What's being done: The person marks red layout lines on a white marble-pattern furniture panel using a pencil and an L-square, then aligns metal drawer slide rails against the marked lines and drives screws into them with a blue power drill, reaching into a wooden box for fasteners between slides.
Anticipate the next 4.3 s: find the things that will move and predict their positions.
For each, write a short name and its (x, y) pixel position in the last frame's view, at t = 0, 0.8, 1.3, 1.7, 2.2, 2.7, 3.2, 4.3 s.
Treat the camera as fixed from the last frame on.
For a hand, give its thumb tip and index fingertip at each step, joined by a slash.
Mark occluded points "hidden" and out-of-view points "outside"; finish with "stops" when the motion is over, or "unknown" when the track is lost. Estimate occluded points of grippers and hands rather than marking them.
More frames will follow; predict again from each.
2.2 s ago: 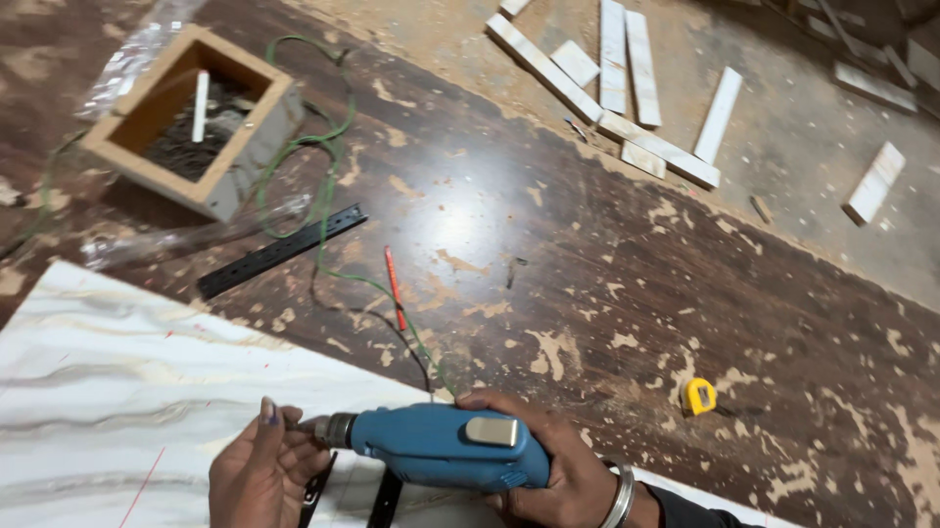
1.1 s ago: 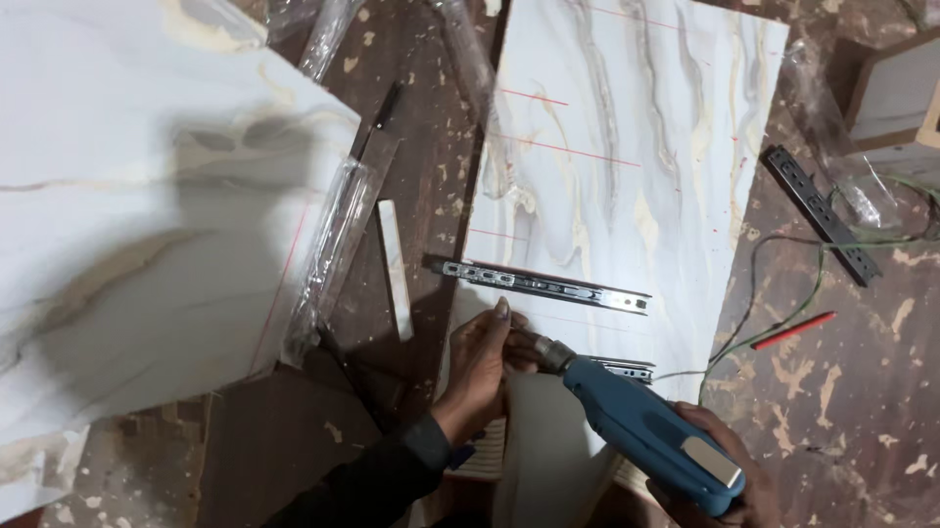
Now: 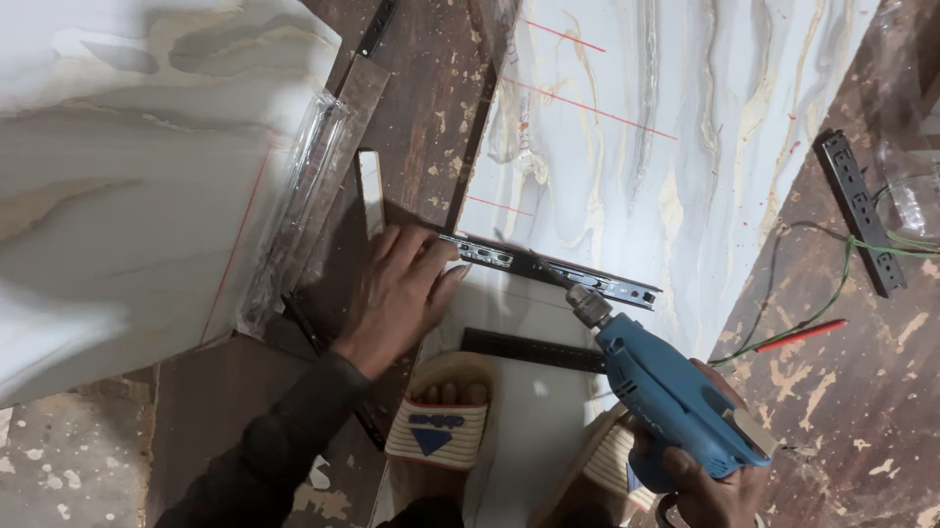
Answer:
blue power drill: (676, 403) (696, 398) (669, 397) (657, 396) (641, 393) (634, 391) (632, 391) (602, 381)
black drawer slide with silver bearing cage: (546, 270) (565, 278) stops
left hand: (463, 275)/(454, 255) (539, 317)/(539, 275) (442, 285)/(474, 253) (449, 271)/(465, 248) (435, 274)/(468, 253) (442, 273)/(476, 253) (444, 270)/(475, 253) (450, 270)/(477, 252)
right hand: (672, 443)/(689, 367) (686, 439)/(717, 365) (666, 444)/(704, 371) (651, 451)/(685, 364) (635, 450)/(669, 363) (630, 446)/(662, 355) (630, 447)/(662, 352) (632, 460)/(620, 325)

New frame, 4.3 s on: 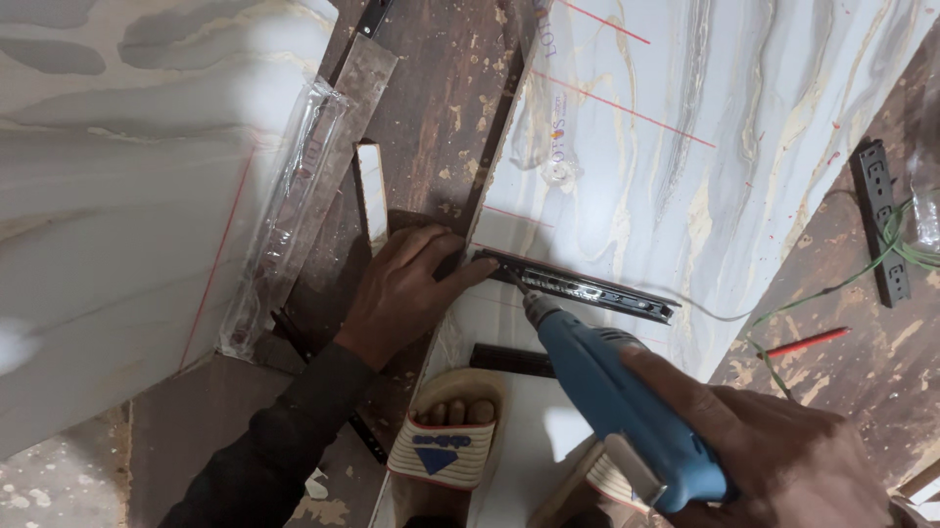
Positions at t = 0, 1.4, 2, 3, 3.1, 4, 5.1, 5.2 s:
blue power drill: (624, 408) (637, 466) (824, 506) (860, 506) stops
black telescopic drawer slide: (883, 223) (883, 223) (883, 223) (856, 207) (830, 204) (620, 307) (748, 353) (748, 351)
thin black inner slide rail: hidden hidden hidden hidden hidden hidden (463, 180) (499, 185)
left hand: (458, 277)/(489, 260) (456, 277)/(488, 256) (492, 299)/(475, 256) (477, 283)/(475, 262) (449, 274)/(448, 255) (624, 332)/(623, 298) (454, 244)/(436, 194) (510, 274)/(489, 223)
right hand: (653, 489)/(646, 351) (635, 432)/(593, 328) (778, 489)/(750, 439) (814, 214)/(875, 182) (795, 219)/(842, 201) (655, 325)/(665, 309) (735, 360)/(738, 327) (735, 357)/(745, 323)

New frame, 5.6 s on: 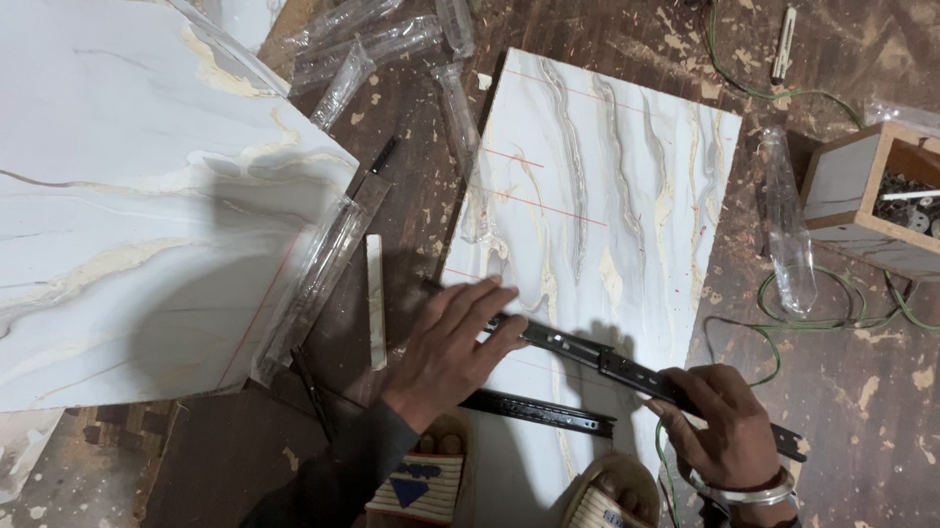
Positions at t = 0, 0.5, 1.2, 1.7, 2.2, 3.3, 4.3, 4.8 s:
black telescopic drawer slide: (654, 384) (646, 384) (722, 370) (674, 374) (612, 373) (600, 393) (598, 314) (602, 292)
thin black inner slide rail: (477, 312) (470, 317) (481, 288) (409, 97) (376, 93) stops
white laminated wood strip: (376, 301) (376, 301) (376, 301) (376, 301) (376, 301) (376, 301) (421, 248) (545, 214)
left hand: (515, 343)/(510, 314) (496, 340)/(499, 334) (425, 293)/(449, 286) (384, 128)/(380, 97) (452, 300)/(451, 282) (506, 347)/(496, 300) (431, 294)/(418, 260) (514, 280)/(519, 218)
right hand: (663, 405)/(675, 373) (668, 414)/(678, 381) (742, 403)/(756, 381) (699, 414)/(711, 395) (647, 411)/(650, 396) (582, 401)/(599, 377) (597, 334)/(604, 293) (615, 311)/(620, 283)

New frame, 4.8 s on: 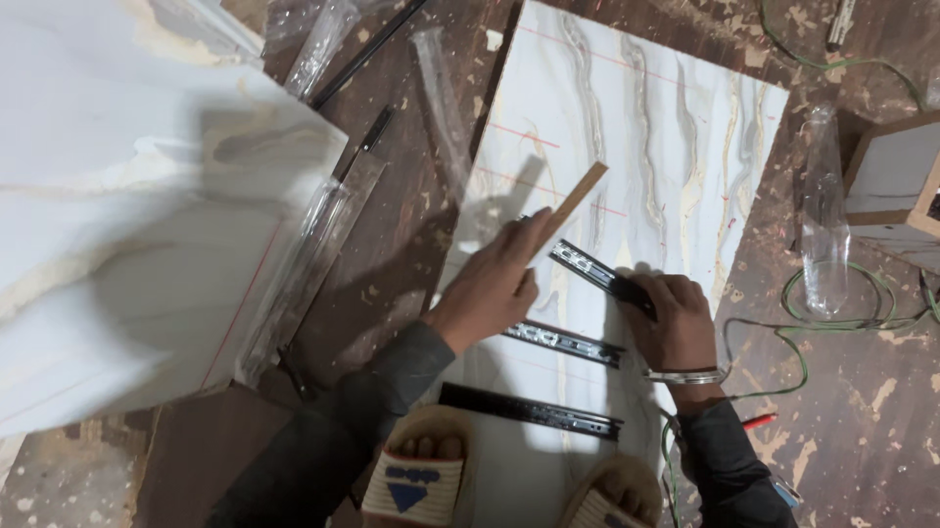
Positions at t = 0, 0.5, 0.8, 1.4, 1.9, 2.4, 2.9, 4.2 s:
black telescopic drawer slide: (617, 285) (575, 225) (569, 222) (567, 215) (579, 207) (557, 204) (550, 220) (563, 225)
white laminated wood strip: (566, 210) (495, 153) (492, 145) hidden hidden hidden hidden (494, 154)
left hand: (523, 272)/(531, 204) (466, 206)/(461, 186) (482, 193)/(471, 174) (485, 189)/(476, 187) (431, 215)/(420, 196) (295, 363)/(257, 365) (349, 233)/(340, 211) (491, 193)/(477, 181)
right hand: (628, 304)/(637, 275) (620, 260)/(623, 227) (612, 256)/(614, 218) (617, 266)/(611, 212) (619, 271)/(626, 207) (600, 240)/(595, 185) (587, 265)/(588, 203) (619, 265)/(618, 232)

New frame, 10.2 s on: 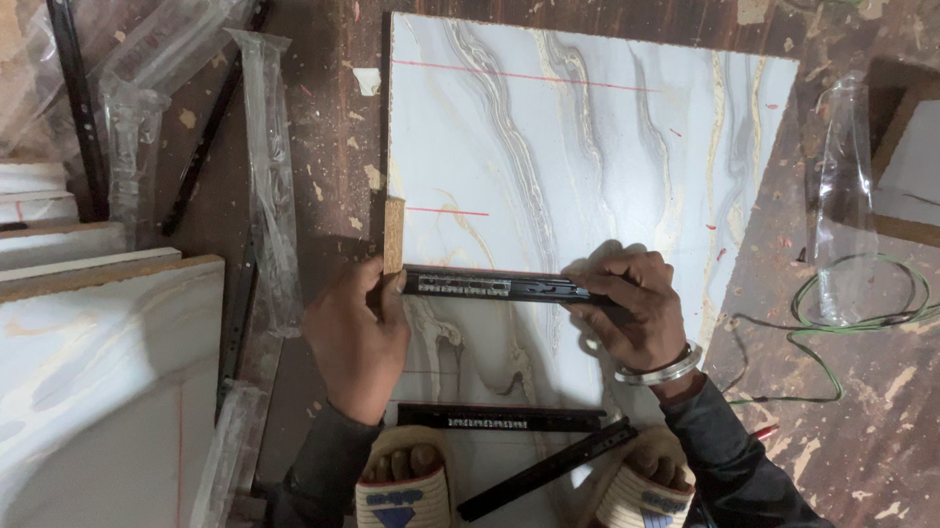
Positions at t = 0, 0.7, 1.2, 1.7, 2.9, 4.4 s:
black telescopic drawer slide: (511, 287) (508, 277) (508, 277) (485, 279) stops
white laminated wood strip: (392, 238) (289, 298) (307, 295) stops
left hand: (391, 278)/(385, 262) (397, 285)/(391, 266) (506, 299)/(504, 278) (538, 310)/(539, 285) (531, 298)/(553, 293) (518, 293)/(531, 289)
right hand: (580, 313)/(581, 279) (575, 301)/(577, 271) (579, 299)/(576, 268) (574, 304)/(575, 272) outside (680, 435)/(694, 437)

